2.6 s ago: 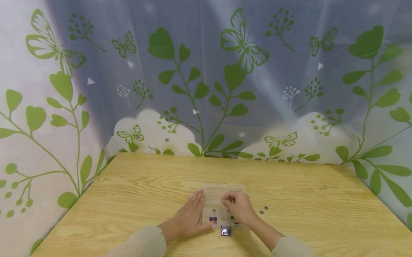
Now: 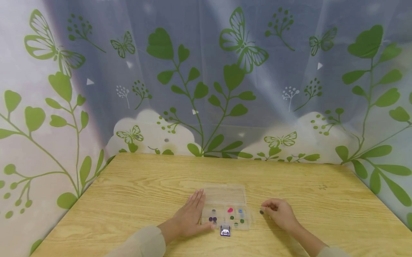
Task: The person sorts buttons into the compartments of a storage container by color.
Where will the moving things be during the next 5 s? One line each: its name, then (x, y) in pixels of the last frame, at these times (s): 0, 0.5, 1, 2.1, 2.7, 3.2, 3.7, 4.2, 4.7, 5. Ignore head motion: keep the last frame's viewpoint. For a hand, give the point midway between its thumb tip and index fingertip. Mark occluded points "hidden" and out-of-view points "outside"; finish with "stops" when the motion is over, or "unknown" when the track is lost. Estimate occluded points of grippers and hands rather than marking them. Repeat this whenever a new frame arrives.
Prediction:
small gray button: (261, 212) (262, 212) (262, 213) (261, 210) (259, 208) (255, 205) (250, 201) (244, 198) (238, 199) (234, 199)
right hand: (259, 204) (258, 207) (259, 208) (261, 206) (259, 205) (256, 202) (251, 199) (245, 197) (240, 196) (236, 197)

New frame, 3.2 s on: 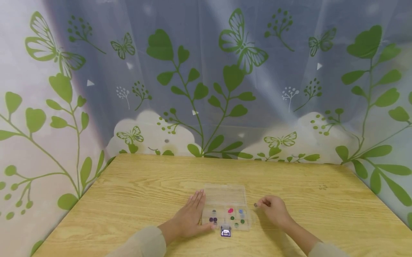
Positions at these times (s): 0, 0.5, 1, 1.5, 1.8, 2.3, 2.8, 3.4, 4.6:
small gray button: (256, 205) (251, 201) (244, 199) (238, 199) (235, 200) (229, 202) (222, 205) (219, 210) (221, 212)
right hand: (256, 202) (252, 199) (245, 197) (240, 196) (237, 197) (231, 199) (224, 201) (220, 206) (224, 200)

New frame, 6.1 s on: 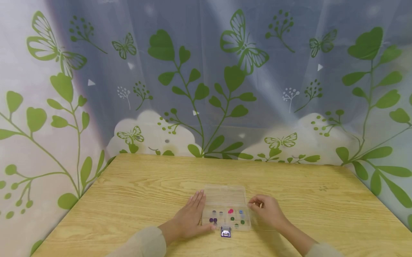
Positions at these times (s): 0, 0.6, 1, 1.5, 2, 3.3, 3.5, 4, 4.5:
small gray button: (266, 208) (266, 208) (266, 208) (266, 209) (266, 208) (267, 207) (266, 205) (263, 202) (259, 198)
right hand: (246, 201) (257, 200) (262, 201) (263, 205) (264, 205) (267, 204) (266, 202) (262, 200) (259, 197)

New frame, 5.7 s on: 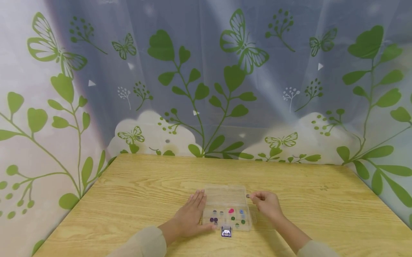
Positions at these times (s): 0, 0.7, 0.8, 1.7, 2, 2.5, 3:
small gray button: (248, 196) (239, 195) (238, 195) (229, 196) (226, 198) (218, 200) (212, 206)
right hand: (249, 194) (240, 193) (239, 193) (231, 194) (228, 195) (220, 197) (214, 202)

